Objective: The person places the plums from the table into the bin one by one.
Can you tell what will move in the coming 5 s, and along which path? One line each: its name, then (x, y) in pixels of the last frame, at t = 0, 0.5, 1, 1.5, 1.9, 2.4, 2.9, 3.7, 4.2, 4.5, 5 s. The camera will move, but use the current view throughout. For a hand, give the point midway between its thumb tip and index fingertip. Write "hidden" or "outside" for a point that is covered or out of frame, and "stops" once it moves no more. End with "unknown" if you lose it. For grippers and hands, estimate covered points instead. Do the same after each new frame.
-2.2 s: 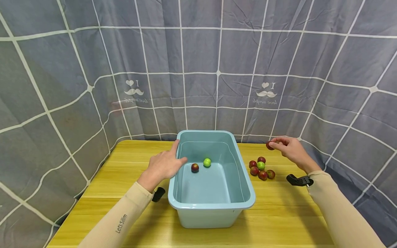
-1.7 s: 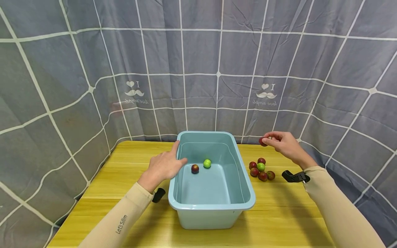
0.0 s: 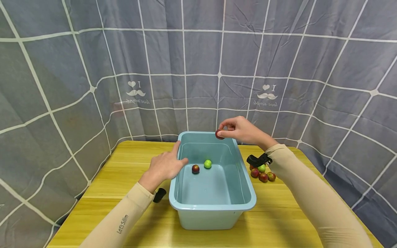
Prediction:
dark red plum: (220, 134) (209, 138) (208, 147) (212, 159) (220, 166) stops
right hand: (216, 134) (206, 139) (204, 148) (209, 152) (210, 149) (222, 146) (242, 147) (265, 154) (271, 161) (273, 165) (275, 171)

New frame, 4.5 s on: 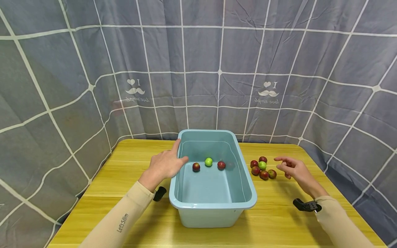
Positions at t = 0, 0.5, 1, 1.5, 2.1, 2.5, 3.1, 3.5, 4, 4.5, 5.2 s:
yellow-red plum: (272, 174) (272, 174) (272, 174) (272, 174) (271, 174) (271, 174) (274, 173) (275, 173) (277, 168) (275, 163) (267, 152)
right hand: (274, 163) (276, 168) (274, 172) (272, 172) (271, 174) (271, 173) (274, 171) (275, 172) (277, 167) (275, 162) (267, 152)

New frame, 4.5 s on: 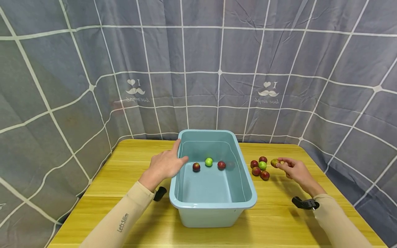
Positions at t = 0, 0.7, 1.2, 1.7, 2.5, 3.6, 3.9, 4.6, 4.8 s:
yellow-red plum: (275, 163) (266, 152) (259, 145) (250, 141) (230, 137) (212, 145) (211, 149) (207, 168) (207, 168)
right hand: (275, 162) (266, 152) (259, 146) (249, 140) (228, 138) (209, 147) (209, 150) (215, 147) (220, 147)

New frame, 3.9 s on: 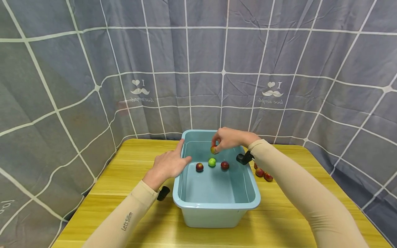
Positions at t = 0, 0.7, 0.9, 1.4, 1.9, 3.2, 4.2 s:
yellow-red plum: (214, 149) (210, 169) stops
right hand: (211, 151) (217, 148) (222, 147) (238, 148) (252, 151) (270, 166) (270, 175)

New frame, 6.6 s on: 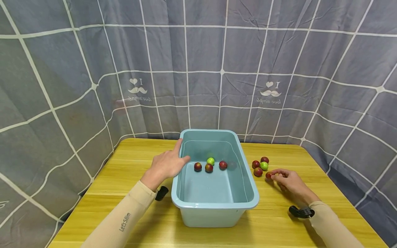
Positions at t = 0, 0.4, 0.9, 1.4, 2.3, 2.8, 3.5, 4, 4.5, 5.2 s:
red plum with orange patch: (270, 176) (270, 173) (267, 164) (263, 156) (250, 142) (238, 136) (222, 136) (212, 142) (205, 149) (216, 172)
right hand: (270, 176) (270, 172) (266, 164) (262, 156) (249, 141) (237, 136) (221, 137) (211, 143) (203, 151) (198, 156)

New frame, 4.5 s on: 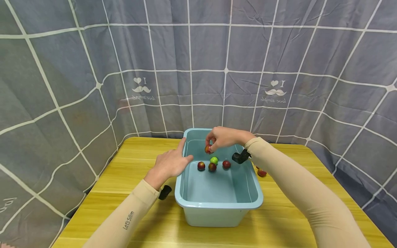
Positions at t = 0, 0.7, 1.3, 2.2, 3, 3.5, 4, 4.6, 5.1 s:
red plum with orange patch: (208, 149) (220, 171) stops
right hand: (207, 150) (202, 155) (215, 151) (246, 146) (264, 151) (267, 155) stops

